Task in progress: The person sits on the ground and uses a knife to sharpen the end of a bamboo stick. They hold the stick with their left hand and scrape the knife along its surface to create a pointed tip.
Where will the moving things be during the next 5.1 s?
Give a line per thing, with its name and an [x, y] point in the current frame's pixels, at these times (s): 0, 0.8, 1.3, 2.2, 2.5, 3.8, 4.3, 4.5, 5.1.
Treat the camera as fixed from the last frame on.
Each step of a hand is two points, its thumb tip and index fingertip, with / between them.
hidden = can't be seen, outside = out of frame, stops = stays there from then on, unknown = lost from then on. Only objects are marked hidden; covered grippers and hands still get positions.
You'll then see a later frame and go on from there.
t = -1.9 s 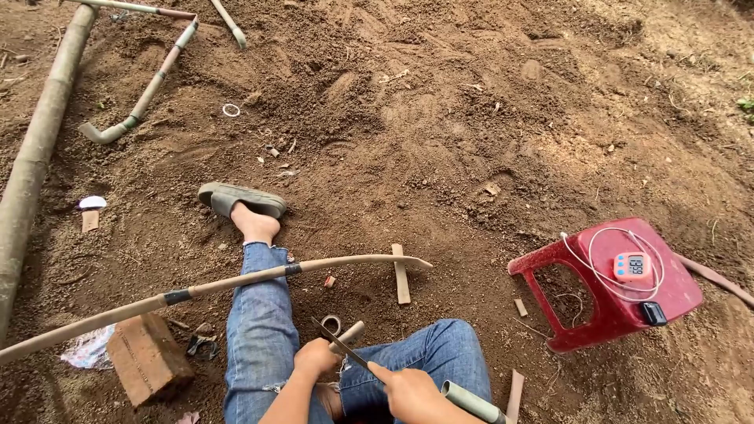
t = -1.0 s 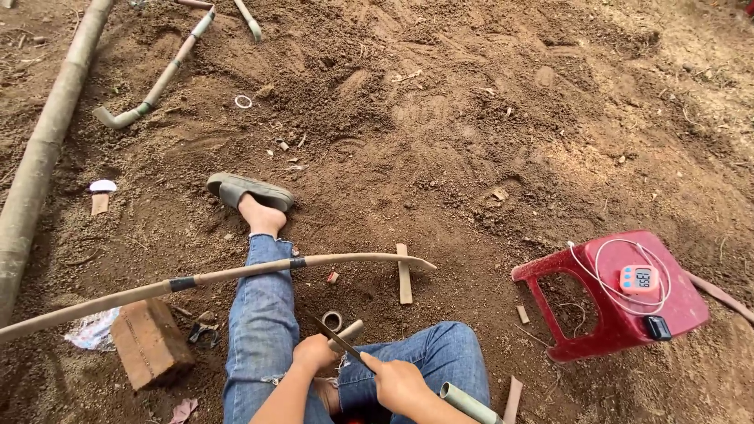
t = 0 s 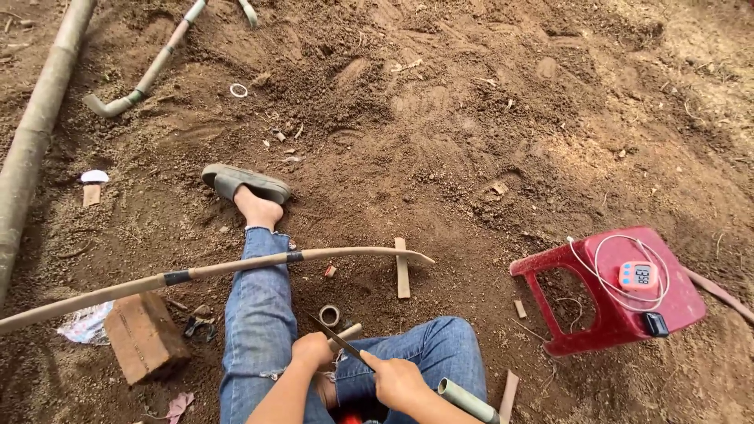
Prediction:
dark-bladed knife: [345, 345] [347, 346] [346, 342] [359, 354] [345, 343] [358, 352] [362, 357] [355, 351] [355, 353]
right hand: [379, 376]/[365, 354] [384, 382]/[369, 359] [381, 375]/[366, 352] [400, 394]/[384, 368] [380, 379]/[364, 358] [401, 394]/[385, 367] [409, 404]/[391, 375] [392, 388]/[376, 364] [393, 391]/[379, 365]

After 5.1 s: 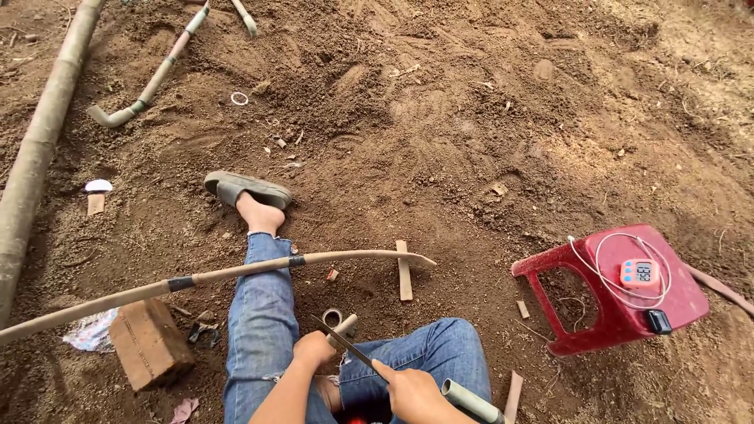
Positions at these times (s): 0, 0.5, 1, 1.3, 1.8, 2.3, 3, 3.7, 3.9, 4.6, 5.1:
left hand: [330, 352]/[322, 351] [335, 355]/[326, 353] [333, 358]/[326, 356] [336, 356]/[326, 356] [336, 355]/[328, 356] [339, 362]/[332, 357] [346, 354]/[335, 356] [338, 351]/[330, 352] [338, 346]/[330, 349] [338, 355]/[330, 360] [336, 353]/[327, 357]
right hand: [393, 387]/[377, 362] [403, 394]/[386, 367] [407, 401]/[389, 372] [376, 375]/[362, 353] [380, 372]/[364, 352] [385, 374]/[370, 352] [392, 381]/[376, 357] [409, 397]/[387, 369] [402, 390]/[383, 362] [383, 378]/[366, 358] [384, 375]/[367, 354]

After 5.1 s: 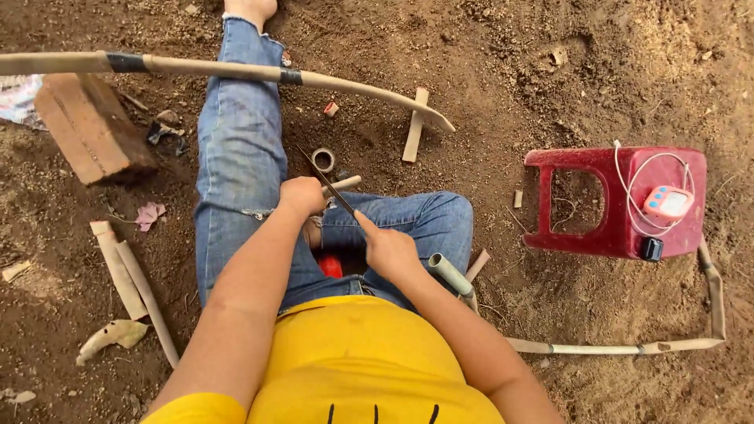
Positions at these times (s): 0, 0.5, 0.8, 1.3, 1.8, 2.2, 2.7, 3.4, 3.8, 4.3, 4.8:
dark-bladed knife: [338, 197] [345, 205] [343, 209] [342, 219] [339, 214] [335, 208] [334, 208] [343, 213] [341, 214] [344, 210] [343, 208]
short bamboo stick: [335, 187] [335, 185] [327, 181] [326, 196] [326, 195] [328, 196] [327, 198] [334, 197] [329, 189] [328, 185] [317, 176]
left hand: [322, 198]/[310, 199] [321, 198]/[310, 197] [314, 199]/[306, 199] [318, 213]/[308, 210] [321, 210]/[307, 210] [314, 212]/[305, 208] [316, 210]/[305, 209] [319, 209]/[311, 208] [322, 206]/[310, 208] [319, 204]/[308, 203] [315, 197]/[309, 197]
right hand: [373, 236]/[360, 212] [379, 243]/[365, 217] [381, 259]/[366, 228] [377, 267]/[364, 238] [372, 259]/[361, 232] [365, 249]/[354, 221] [365, 248]/[353, 222] [371, 252]/[360, 227] stops

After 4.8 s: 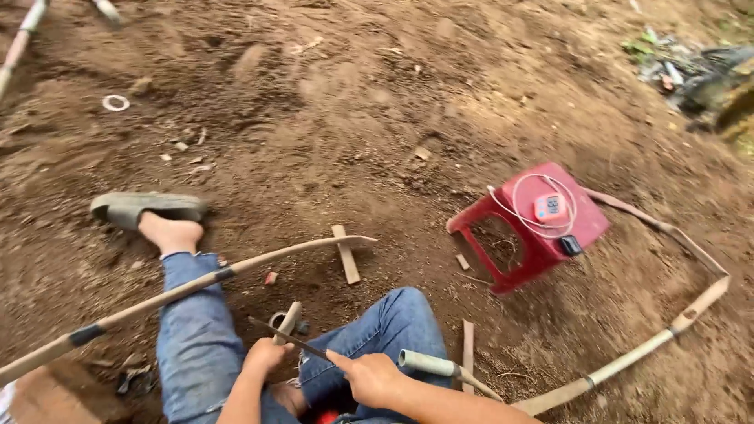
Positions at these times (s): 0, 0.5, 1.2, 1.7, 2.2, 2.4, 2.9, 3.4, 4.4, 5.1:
short bamboo stick: [285, 329] [298, 339] [297, 339] [303, 339] [300, 337] [301, 342] [300, 342] [299, 335] stops
left hand: [289, 349]/[286, 351] [297, 359]/[287, 362] [293, 359]/[282, 360] [295, 361]/[287, 360] [296, 358]/[289, 357] [295, 360]/[286, 365] [293, 363]/[285, 362] [295, 353]/[286, 356] stops

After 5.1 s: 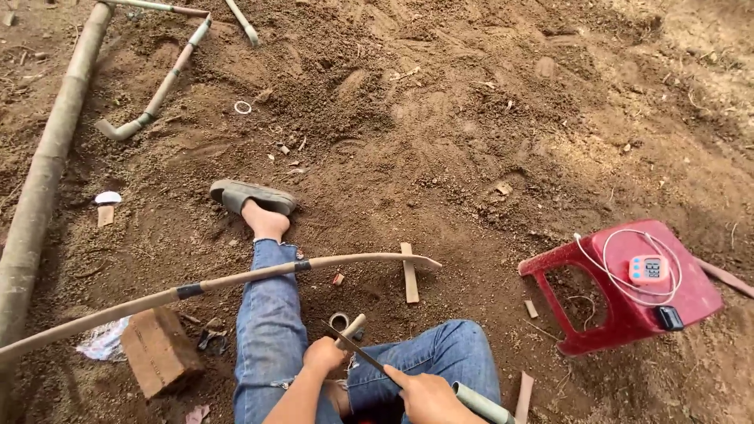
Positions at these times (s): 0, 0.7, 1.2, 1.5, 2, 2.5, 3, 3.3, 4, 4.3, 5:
dark-bladed knife: [364, 355] [356, 356] [354, 355] [351, 356] [355, 352] [356, 352] [348, 347] [364, 359] [369, 361] [357, 356] [364, 362]
right hand: [405, 395]/[389, 368] [391, 388]/[374, 364] [389, 389]/[372, 364] [386, 393]/[366, 370] [383, 396]/[373, 365] [382, 397]/[375, 366] [382, 388]/[369, 360] [407, 402]/[388, 373] [411, 401]/[392, 373] [393, 390]/[374, 364] [404, 402]/[387, 376]

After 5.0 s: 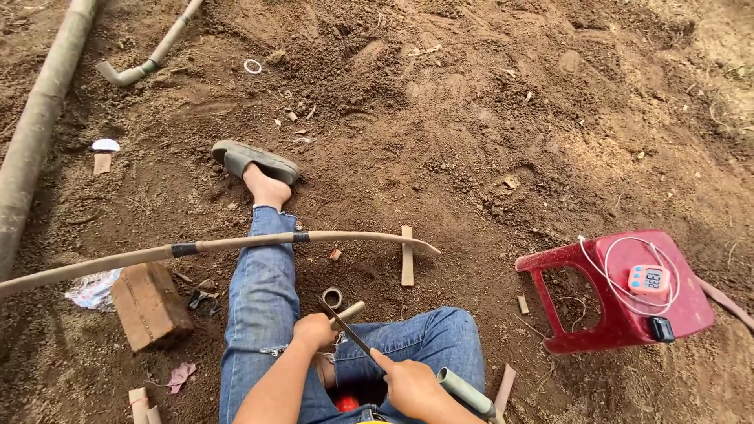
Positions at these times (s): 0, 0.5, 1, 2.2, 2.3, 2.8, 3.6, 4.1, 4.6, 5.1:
right hand: [391, 379]/[376, 352] [384, 364]/[368, 341] [392, 381]/[377, 355] [393, 387]/[378, 357] [393, 378]/[380, 352] [382, 381]/[370, 352] [385, 375]/[373, 347] [375, 362]/[364, 336] [387, 375]/[370, 345] [396, 383]/[384, 354]

